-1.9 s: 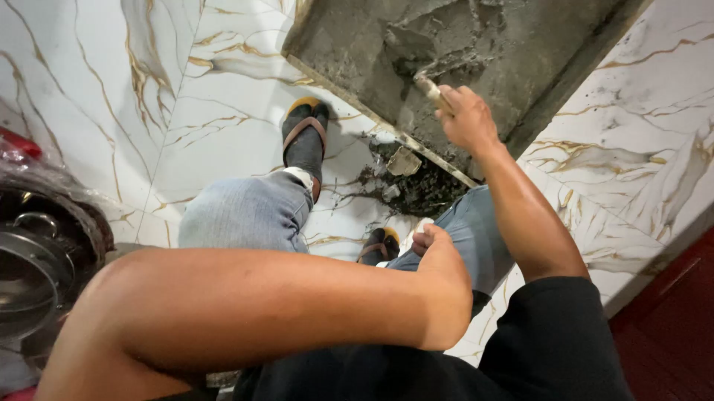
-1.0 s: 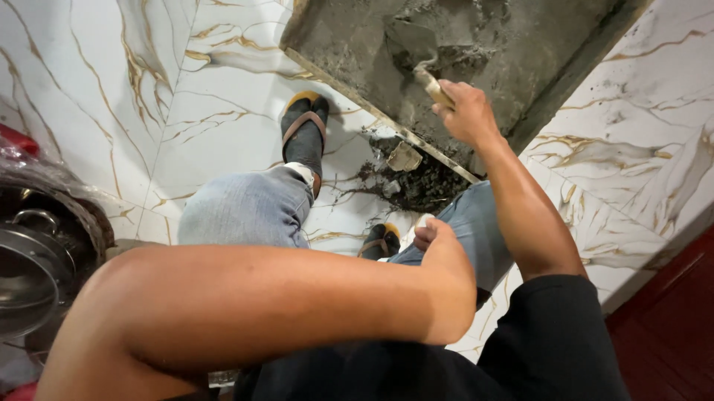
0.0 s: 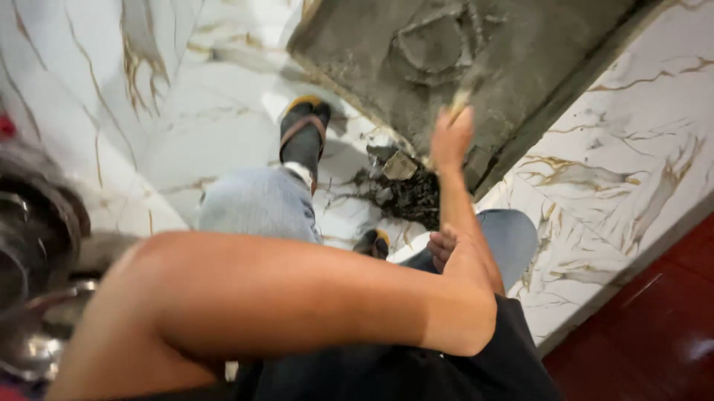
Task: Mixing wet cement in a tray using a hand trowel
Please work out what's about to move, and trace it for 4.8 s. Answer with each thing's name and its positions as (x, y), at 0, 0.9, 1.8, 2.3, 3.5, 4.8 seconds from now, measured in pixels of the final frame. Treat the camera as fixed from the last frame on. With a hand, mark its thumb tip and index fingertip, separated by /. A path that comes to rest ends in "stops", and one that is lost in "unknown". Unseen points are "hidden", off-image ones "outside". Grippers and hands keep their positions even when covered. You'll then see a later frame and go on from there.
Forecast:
wooden-handled hand trowel: (463, 95) (469, 133) (469, 111) (498, 96) (471, 74) (451, 81)
left hand: (439, 283)/(416, 255) (436, 308)/(426, 280) (438, 304)/(430, 281) (432, 309)/(427, 284) (429, 308)/(422, 284) (430, 307)/(420, 286)
right hand: (438, 109)/(450, 110) (448, 136)/(452, 136) (450, 123)/(451, 121) (482, 122)/(489, 120) (503, 105)/(490, 92) (457, 107)/(456, 114)

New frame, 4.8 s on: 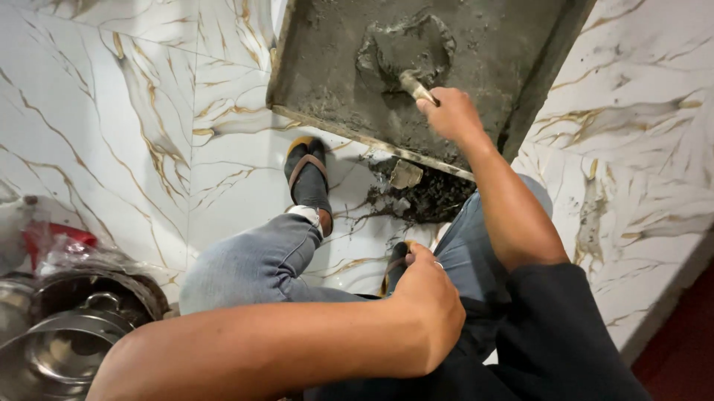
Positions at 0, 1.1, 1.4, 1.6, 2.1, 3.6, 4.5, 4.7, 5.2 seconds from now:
wooden-handled hand trowel: (411, 82) (424, 81) (413, 87) (410, 91) (396, 100) (388, 108) (435, 82) (433, 85) (425, 87)
right hand: (425, 104)/(429, 110) (434, 103)/(443, 107) (425, 107)/(434, 112) (420, 111)/(425, 117) (408, 119)/(414, 125) (389, 132)/(394, 134) (434, 84)/(423, 100) (428, 91)/(422, 108) (421, 97)/(421, 116)

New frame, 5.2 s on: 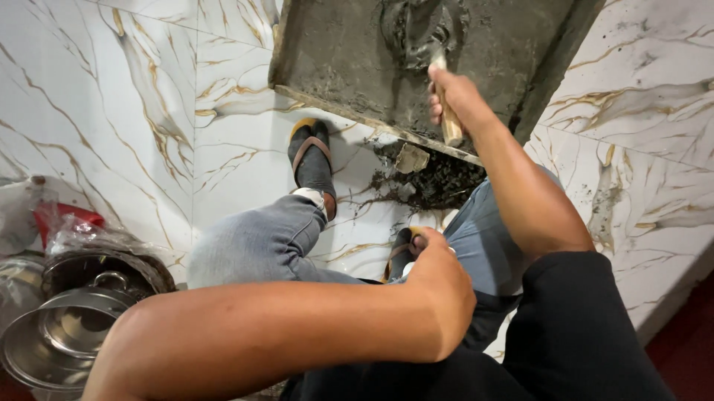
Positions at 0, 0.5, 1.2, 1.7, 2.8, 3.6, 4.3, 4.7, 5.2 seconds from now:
wooden-handled hand trowel: (438, 58) (467, 53) (453, 54) (463, 56) (441, 69) (449, 68) (426, 61) (426, 57) (421, 70)
left hand: (442, 308)/(430, 288) (443, 311)/(434, 290) (447, 317)/(438, 296) (440, 311)/(431, 288) (437, 296)/(422, 276) (447, 300)/(433, 270) (443, 293)/(430, 274) (448, 300)/(429, 268) (457, 294)/(434, 267)
right hand: (434, 69)/(433, 90) (464, 55)/(454, 75) (451, 61)/(446, 79) (460, 58)/(451, 76) (448, 104)/(454, 95) (447, 95)/(459, 84) (432, 83)/(430, 96) (434, 80)/(430, 91) (429, 87)/(432, 102)

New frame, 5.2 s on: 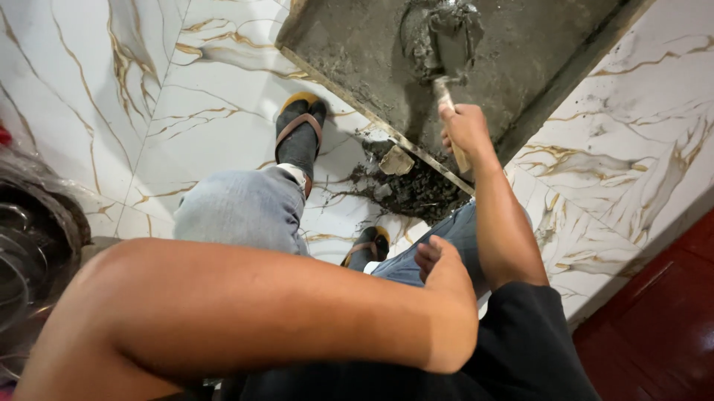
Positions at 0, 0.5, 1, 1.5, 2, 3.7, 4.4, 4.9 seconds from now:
wooden-handled hand trowel: (443, 91) (450, 88) (432, 97) (437, 98) (430, 105) (447, 43) (466, 42) (511, 60)
right hand: (446, 109)/(443, 124) (449, 104)/(446, 118) (438, 118)/(434, 124) (441, 112)/(438, 124) (435, 121)/(440, 136) (473, 57)/(481, 48) (496, 45)/(502, 34) (596, 2)/(595, 29)

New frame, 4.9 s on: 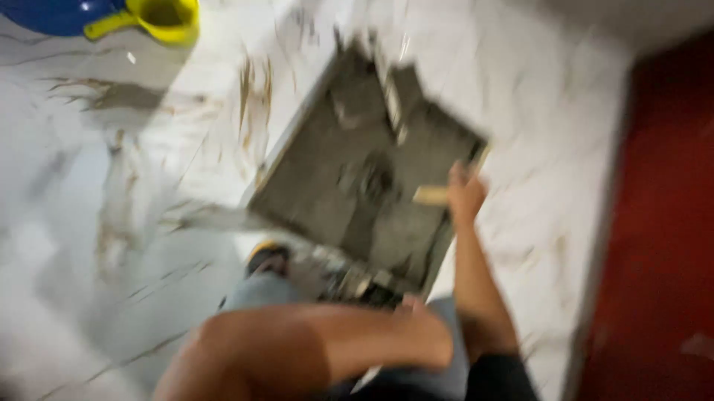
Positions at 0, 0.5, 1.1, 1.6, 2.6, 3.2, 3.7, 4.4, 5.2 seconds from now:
wooden-handled hand trowel: (418, 195) (409, 234) (366, 213) (339, 215) (354, 208) (358, 210) (349, 202) (363, 195) (358, 207)
left hand: (430, 320)/(440, 303) (374, 378)/(371, 374) (399, 386)/(397, 362) (379, 350)/(371, 339) (387, 361)/(377, 354) (383, 369)/(373, 357) (384, 368)/(374, 352) (395, 372)/(381, 359) (343, 287)/(334, 285)
right hand: (456, 163)/(462, 174) (400, 256)/(403, 257) (364, 246)/(363, 242) (336, 243)/(337, 241) (349, 236)/(349, 231) (352, 229)/(350, 228) (352, 227)/(358, 205) (362, 222)/(372, 199) (360, 208)/(379, 225)

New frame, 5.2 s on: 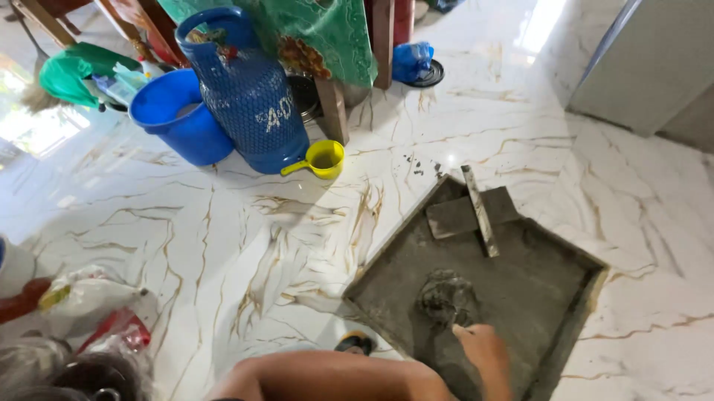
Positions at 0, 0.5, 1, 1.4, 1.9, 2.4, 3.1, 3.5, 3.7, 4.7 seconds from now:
wooden-handled hand trowel: (455, 325) (452, 288) (459, 293) (470, 316) (480, 340) (469, 342) (455, 347) (453, 364) (441, 348) (467, 323)
left hand: outside (415, 374)/(393, 365) (443, 322)/(448, 326) (493, 301)/(485, 296) (379, 331)/(355, 289) (383, 337)/(352, 287) (376, 339)/(342, 291) (376, 338)/(341, 293) (375, 339)/(342, 293) (373, 344)/(344, 295)
right hand: (458, 326)/(477, 348) (455, 279)/(463, 300) (468, 271)/(478, 280) (487, 299)/(495, 307) (498, 356)/(499, 355) (477, 363)/(489, 365) (452, 358)/(435, 365) (443, 369)/(434, 386) (423, 374)/(422, 377) (455, 351)/(456, 350)

